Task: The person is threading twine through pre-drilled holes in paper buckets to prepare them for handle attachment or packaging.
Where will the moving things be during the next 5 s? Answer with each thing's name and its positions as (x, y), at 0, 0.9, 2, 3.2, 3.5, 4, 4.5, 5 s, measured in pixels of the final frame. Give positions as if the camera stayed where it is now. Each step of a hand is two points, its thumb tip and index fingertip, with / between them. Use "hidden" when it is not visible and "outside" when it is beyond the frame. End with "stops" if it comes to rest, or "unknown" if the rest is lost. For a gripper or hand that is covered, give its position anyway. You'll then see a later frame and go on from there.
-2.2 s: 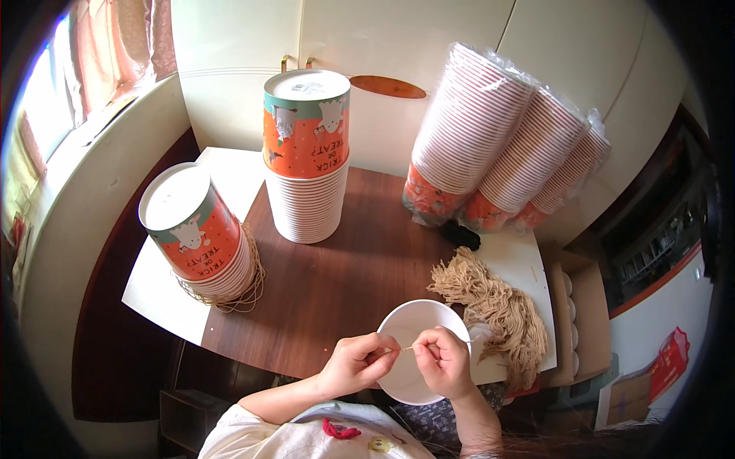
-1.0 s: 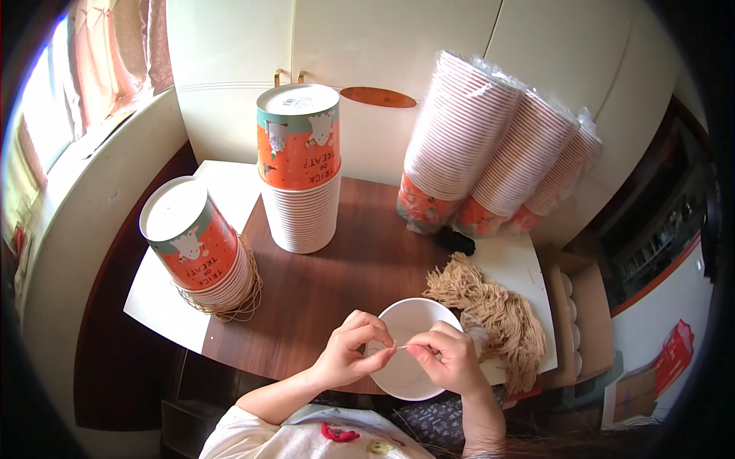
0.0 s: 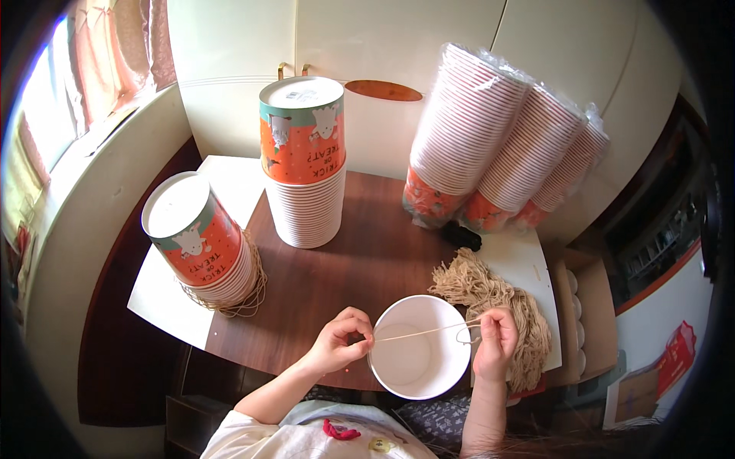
orange trick-or-treat paper bucket: (419, 348) (427, 349) (420, 348) (175, 198) (187, 221) stops
orange trick-or-treat paper bucket: (302, 131) (302, 131) (302, 131) (302, 131) (302, 131) (300, 132) (301, 127) (335, 36)
piece of tan twine: (423, 333) (429, 336) (475, 333) hidden hidden hidden hidden hidden
left hand: (371, 345)/(370, 342) (379, 346)/(379, 335) (379, 341)/(369, 344) (159, 247)/(157, 247) (138, 259)/(129, 250) (288, 122)/(290, 103) (297, 99)/(299, 93) (223, 21)/(230, 14)
right hand: (485, 318)/(483, 322) (485, 321)/(483, 325) (472, 297)/(470, 298) (244, 310)/(227, 290) (259, 341)/(244, 321) (346, 398)/(337, 387) (393, 363)/(387, 352) (436, 335)/(443, 316)

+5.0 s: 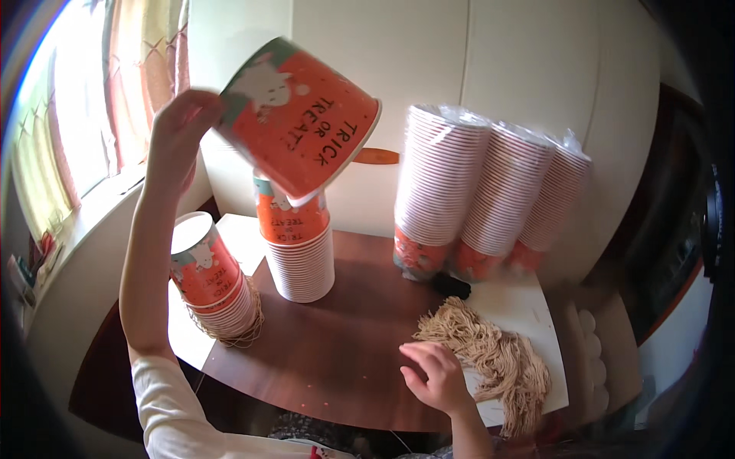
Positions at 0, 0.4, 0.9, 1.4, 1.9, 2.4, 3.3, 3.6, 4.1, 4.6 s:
orange trick-or-treat paper bucket: (299, 118) (362, 332) (377, 341) (384, 344) (388, 358) (380, 369) (371, 365) (371, 364) (372, 366) (393, 356)
piece of tan twine: hidden hidden (439, 378) (446, 373) (456, 358) (427, 347) (422, 345) (421, 343) (425, 347) (434, 391)
left hand: (221, 112)/(226, 106) (324, 313)/(338, 310) (345, 292)/(352, 296) (373, 300)/(376, 295) (365, 317)/(370, 310) (401, 335)/(411, 328) (402, 331)/(410, 325) (402, 332)/(408, 326) (400, 332)/(410, 318) (333, 382)/(345, 378)
right hand: (404, 370)/(407, 350) (386, 384)/(392, 356) (449, 352)/(451, 342) (465, 346)/(465, 343) (474, 344)/(472, 339) (422, 364)/(428, 349) (419, 362)/(423, 350) (420, 361)/(424, 349) (421, 363)/(425, 349) (442, 357)/(445, 338)

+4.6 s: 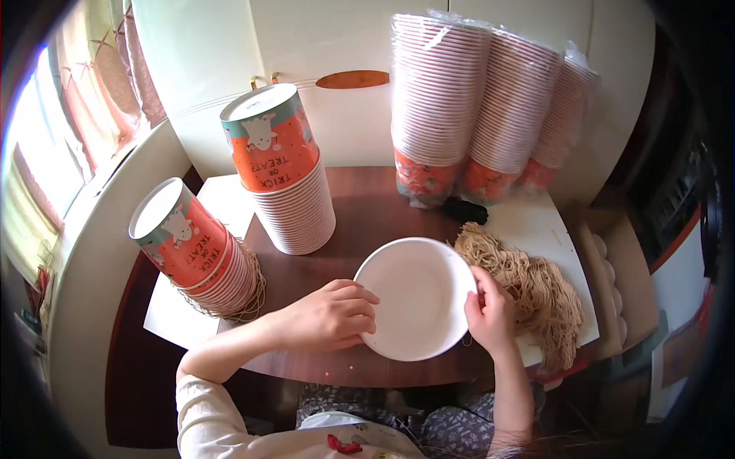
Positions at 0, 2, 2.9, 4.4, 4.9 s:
orange trick-or-treat paper bucket: (415, 298) (433, 337) (430, 339) (434, 340) (437, 341)
left hand: (354, 345)/(366, 337) (367, 341)/(370, 334) (366, 346)/(367, 339) (369, 343)/(371, 334) (372, 346)/(373, 337)
right hand: (471, 294)/(472, 270) (401, 332)/(406, 325) (394, 328)/(399, 324) (384, 337)/(383, 333) (382, 341)/(382, 336)

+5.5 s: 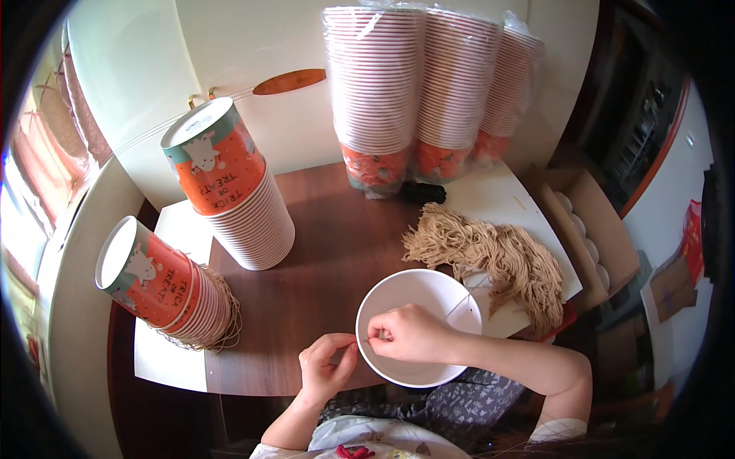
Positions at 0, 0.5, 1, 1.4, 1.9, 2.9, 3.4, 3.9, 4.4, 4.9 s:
orange trick-or-treat paper bucket: (418, 328) (420, 329) (419, 328) (419, 329) (398, 330) (374, 338) (371, 342) (371, 341) (372, 340) (384, 335)
piece of tan twine: (446, 316) (444, 316) (442, 315) (441, 315) (369, 330) (318, 327) (305, 311) (305, 303) (317, 292) (323, 302)
left hand: (350, 344)/(351, 340) (353, 347)/(353, 339) (350, 345)/(353, 340) (356, 348)/(356, 340) (328, 334)/(329, 331) (285, 315)/(285, 315) (290, 302)/(293, 296) (301, 305)/(321, 307) (315, 282)/(326, 291) (313, 293)/(330, 301)
right hand: (371, 341)/(373, 338) (370, 345)/(368, 340) (371, 344)/(366, 339) (369, 343)/(365, 336) (396, 341)/(393, 325) (348, 324)/(342, 303) (311, 318)/(308, 313) (306, 296)/(306, 297) (311, 272)/(298, 262) (290, 273)/(286, 255)

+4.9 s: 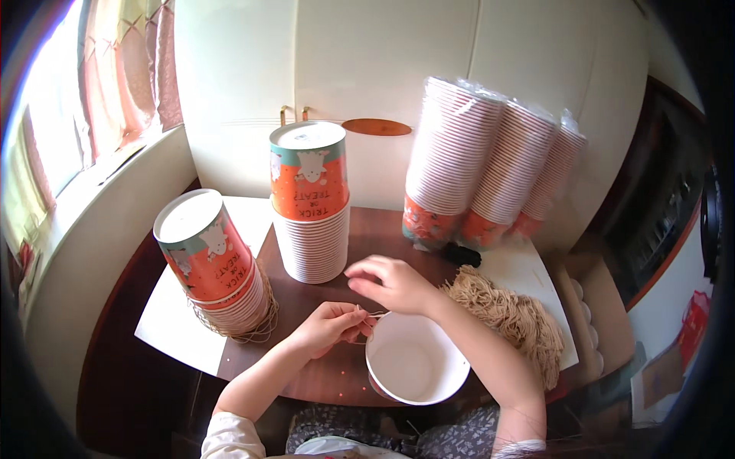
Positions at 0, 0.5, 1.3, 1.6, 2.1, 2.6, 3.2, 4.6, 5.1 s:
orange trick-or-treat paper bucket: (417, 357) (413, 358) (423, 346) (428, 328) stops
piece of tan twine: (370, 320) (356, 333) (367, 346) (383, 347) (379, 350) (374, 346) (377, 351) (378, 355) (378, 357)
left hand: (364, 310)/(375, 321) (357, 314)/(368, 326) (363, 339)/(365, 340) (380, 333)/(378, 337) (378, 353)/(374, 344) (365, 344)/(363, 339) (373, 345)/(368, 340) (372, 359)/(378, 357) (375, 362)/(379, 360)
right hand: (353, 288)/(351, 272) (370, 327)/(381, 325) (389, 378)/(392, 379) (407, 376)/(406, 374) (359, 373)/(363, 370) (359, 354)/(356, 357) (385, 371)/(382, 362) stops

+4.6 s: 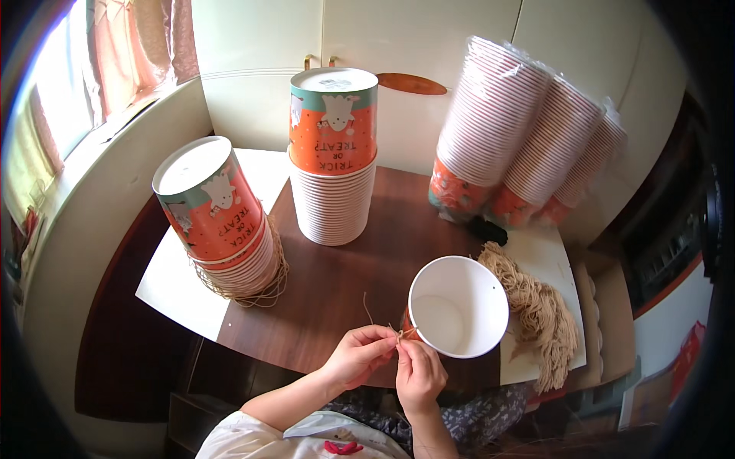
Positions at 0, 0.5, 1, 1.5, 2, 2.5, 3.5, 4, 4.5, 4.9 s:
left hand: (389, 337)/(395, 336) (391, 341)/(396, 339) (392, 342)/(397, 341) (391, 345)/(397, 344) (390, 345)/(393, 343) (390, 344)/(396, 342) (397, 354)/(399, 347) (401, 349)/(397, 343) (397, 343)/(394, 338) (396, 336)/(397, 334)
right hand: (399, 344)/(405, 343) (401, 348)/(404, 342) (402, 348)/(404, 344) (400, 349)/(406, 343) (399, 350)/(406, 350) (399, 355)/(407, 355) (407, 353)/(414, 349) (404, 352)/(412, 352) (424, 355)/(429, 346) (417, 341)/(418, 331)

